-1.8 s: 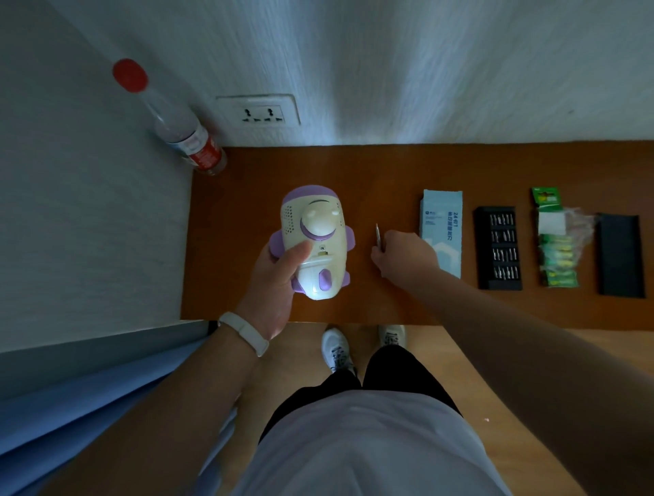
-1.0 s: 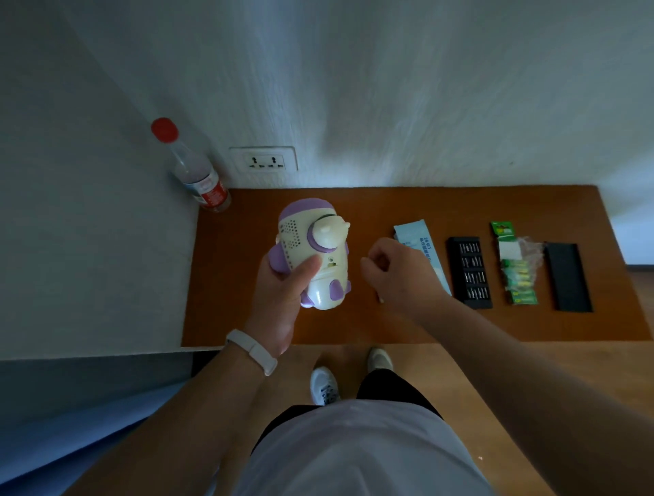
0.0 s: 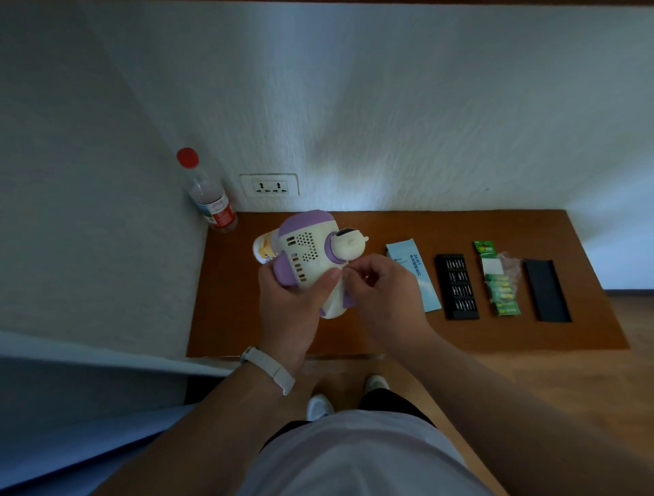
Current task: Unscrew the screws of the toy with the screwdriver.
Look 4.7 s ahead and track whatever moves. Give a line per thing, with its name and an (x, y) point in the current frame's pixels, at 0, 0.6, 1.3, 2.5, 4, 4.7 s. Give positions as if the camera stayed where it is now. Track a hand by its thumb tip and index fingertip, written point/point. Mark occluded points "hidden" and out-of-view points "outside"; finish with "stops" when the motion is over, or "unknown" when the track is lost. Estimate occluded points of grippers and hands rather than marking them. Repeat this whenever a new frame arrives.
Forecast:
white and purple toy: (314, 260) (315, 267) (303, 275) (309, 302) (324, 266) (321, 257)
white battery cover with purple fin: (340, 297) (341, 304) (332, 311) (320, 332) (348, 299) (348, 291)
left hand: (334, 273)/(293, 253) (336, 281)/(295, 260) (323, 287)/(283, 267) (309, 305)/(306, 291) (339, 273)/(314, 254) (336, 266)/(307, 247)
right hand: (342, 268)/(344, 268) (338, 275)/(349, 277) (335, 285)/(340, 288) (374, 312)/(376, 312) (354, 298)/(374, 315) (346, 291)/(356, 302)

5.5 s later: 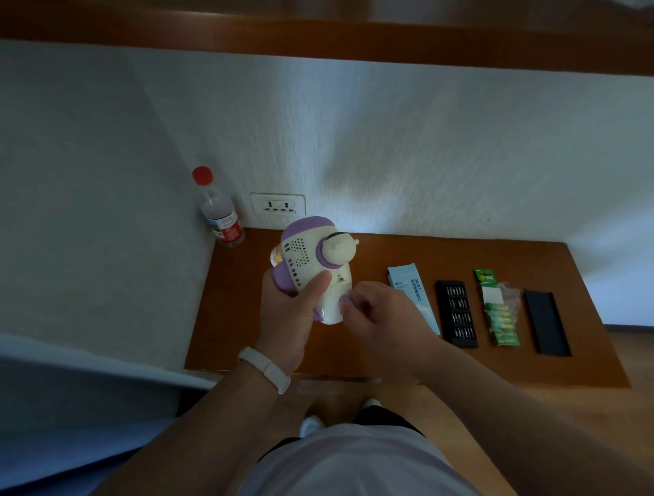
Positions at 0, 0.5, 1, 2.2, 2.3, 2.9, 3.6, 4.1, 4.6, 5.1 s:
white and purple toy: (316, 267) (322, 268) (334, 268) (329, 279) (327, 283) (345, 286) (343, 263) (354, 244) (364, 256) (349, 267)
white battery cover with purple fin: (340, 303) (349, 310) (361, 322) (367, 333) (365, 335) (369, 342) (366, 329) (367, 331) (376, 344) (367, 335)
left hand: (330, 277)/(305, 258) (335, 285)/(306, 259) (349, 296)/(309, 251) (352, 310)/(307, 266) (350, 312)/(309, 271) (357, 315)/(327, 268) (353, 302)/(322, 247) (358, 287)/(318, 225) (370, 298)/(326, 228) (354, 300)/(329, 241)
right hand: (337, 303)/(352, 317) (352, 277)/(345, 268) (351, 290)/(355, 260) (359, 304)/(351, 265) (358, 313)/(349, 271) (360, 319)/(359, 272) (362, 294)/(367, 248) (369, 295)/(377, 229) (372, 330)/(380, 243) (369, 316)/(372, 252)

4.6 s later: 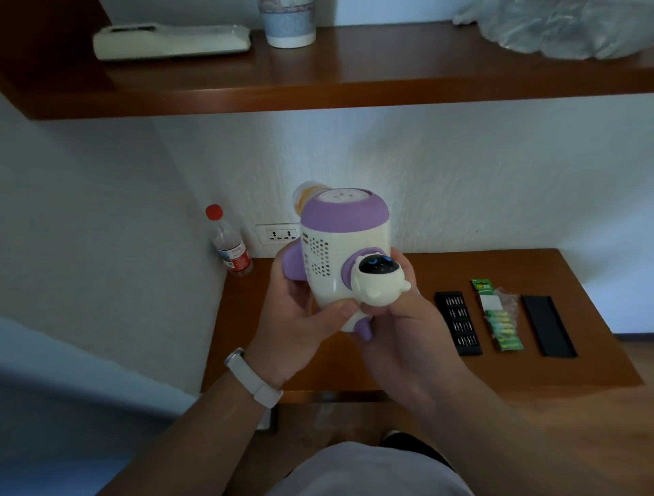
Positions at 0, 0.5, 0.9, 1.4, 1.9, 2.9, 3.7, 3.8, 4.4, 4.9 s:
white and purple toy: (345, 255) (336, 267) (337, 262) (330, 249) (328, 259) (332, 264) (331, 261) (336, 261) (366, 257) (373, 246)
white battery cover with purple fin: (362, 327) (357, 324) (358, 319) (358, 313) (353, 320) (357, 316) (362, 292) (369, 289) (398, 281) (410, 268)
left hand: (350, 285)/(315, 237) (342, 293)/(320, 249) (342, 287)/(318, 245) (339, 277)/(305, 241) (339, 292)/(303, 251) (345, 290)/(311, 255) (348, 272)/(321, 252) (355, 269)/(327, 253) (386, 261)/(350, 253) (397, 258)/(360, 246)
right hand: (355, 311)/(360, 245) (354, 303)/(356, 255) (350, 291)/(354, 249) (346, 272)/(347, 243) (345, 275)/(335, 252) (353, 278)/(347, 256) (357, 298)/(366, 309) (364, 297)/(370, 306) (395, 289)/(402, 297) (397, 272)/(409, 257)

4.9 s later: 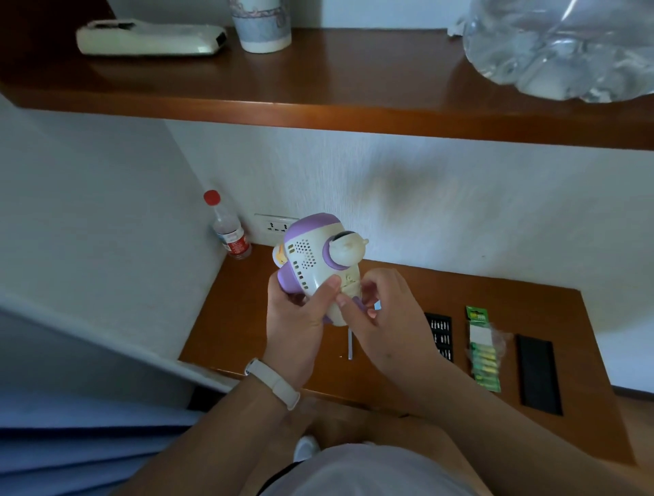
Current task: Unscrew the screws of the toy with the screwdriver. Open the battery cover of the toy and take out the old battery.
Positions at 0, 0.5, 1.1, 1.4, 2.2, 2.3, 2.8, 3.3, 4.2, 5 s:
white and purple toy: (320, 265) (323, 265) (321, 260) (318, 255) (310, 266) (309, 267) (302, 285) (263, 314) (268, 309) (366, 283)
white battery cover with purple fin: (353, 295) (354, 293) (350, 290) (349, 285) (348, 285) (350, 287) (356, 311) (332, 334) (319, 332) (319, 332)
bunch of loose green batteries: hidden hidden hidden hidden (331, 291) (330, 291) (313, 304) (270, 332) (273, 331) (341, 330)
left hand: (338, 282)/(311, 262) (335, 278)/(312, 256) (341, 271)/(310, 255) (335, 270)/(307, 251) (317, 271)/(298, 263) (320, 267)/(302, 263) (300, 279)/(304, 272) (260, 309)/(268, 301) (266, 311)/(272, 300) (371, 323)/(353, 268)
right hand: (337, 296)/(356, 282) (335, 292)/(352, 280) (333, 293)/(357, 289) (333, 286)/(353, 283) (336, 283)/(343, 287) (341, 280)/(344, 285) (354, 296)/(353, 306) (328, 324)/(334, 334) (316, 324)/(317, 329) (370, 296)/(357, 290)

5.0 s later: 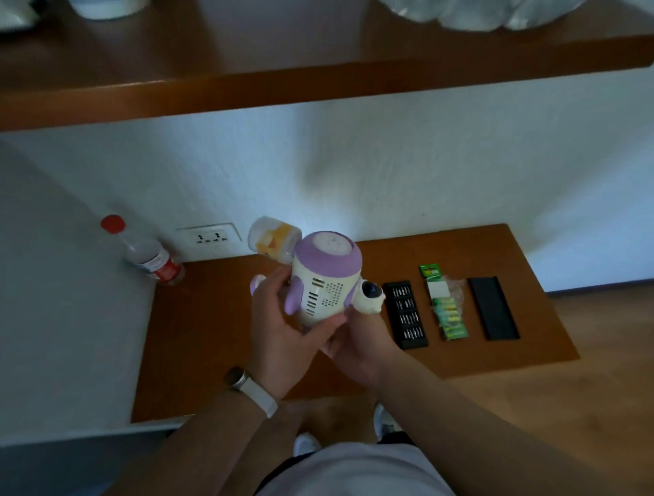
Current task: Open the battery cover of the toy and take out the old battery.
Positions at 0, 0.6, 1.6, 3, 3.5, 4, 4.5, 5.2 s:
white and purple toy: (324, 278) (339, 256) (333, 234) (270, 274) (242, 317) stops
bunch of loose green batteries: (310, 332) (366, 313) (358, 295) (355, 316) (341, 339) (333, 360) (322, 367) (337, 353)
left hand: (340, 318)/(305, 266) (355, 294)/(314, 249) (354, 270)/(309, 226) (270, 268)/(256, 262) (229, 314)/(237, 308) (229, 313)/(237, 307) (224, 327)/(233, 319) (244, 390)/(250, 386)
right hand: (331, 288)/(315, 285) (356, 291)/(340, 292) (346, 274)/(339, 281) (344, 291)/(331, 300) (319, 325)/(318, 326) (318, 344)/(317, 342) (308, 350)/(303, 347) (325, 340)/(316, 334)

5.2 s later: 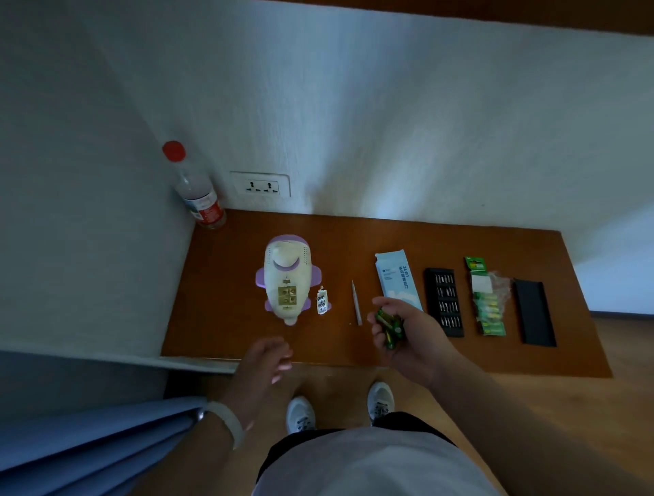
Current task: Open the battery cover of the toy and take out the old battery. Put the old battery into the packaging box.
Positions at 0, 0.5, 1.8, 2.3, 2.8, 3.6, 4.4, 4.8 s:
bunch of loose green batteries: (389, 326) (459, 315) (538, 250) (560, 206) (541, 209) (606, 177) (613, 177) (621, 177)
light blue packaging box: (399, 283) (399, 283) (468, 279) (491, 309) (510, 297) (528, 278) (540, 266) (541, 266)
left hand: (283, 345)/(287, 342) (394, 299)/(389, 297) (495, 294)/(457, 249) (505, 315)/(488, 273) (530, 299)/(524, 257) (555, 282)/(544, 225) (572, 265)/(543, 209) (571, 266)/(540, 214)
right hand: (380, 311)/(369, 303) (450, 299)/(436, 292) (532, 232)/(524, 217) (541, 187)/(548, 162) (528, 187)/(533, 164) (593, 156)/(601, 126) (588, 168)/(591, 149) (609, 163)/(613, 144)

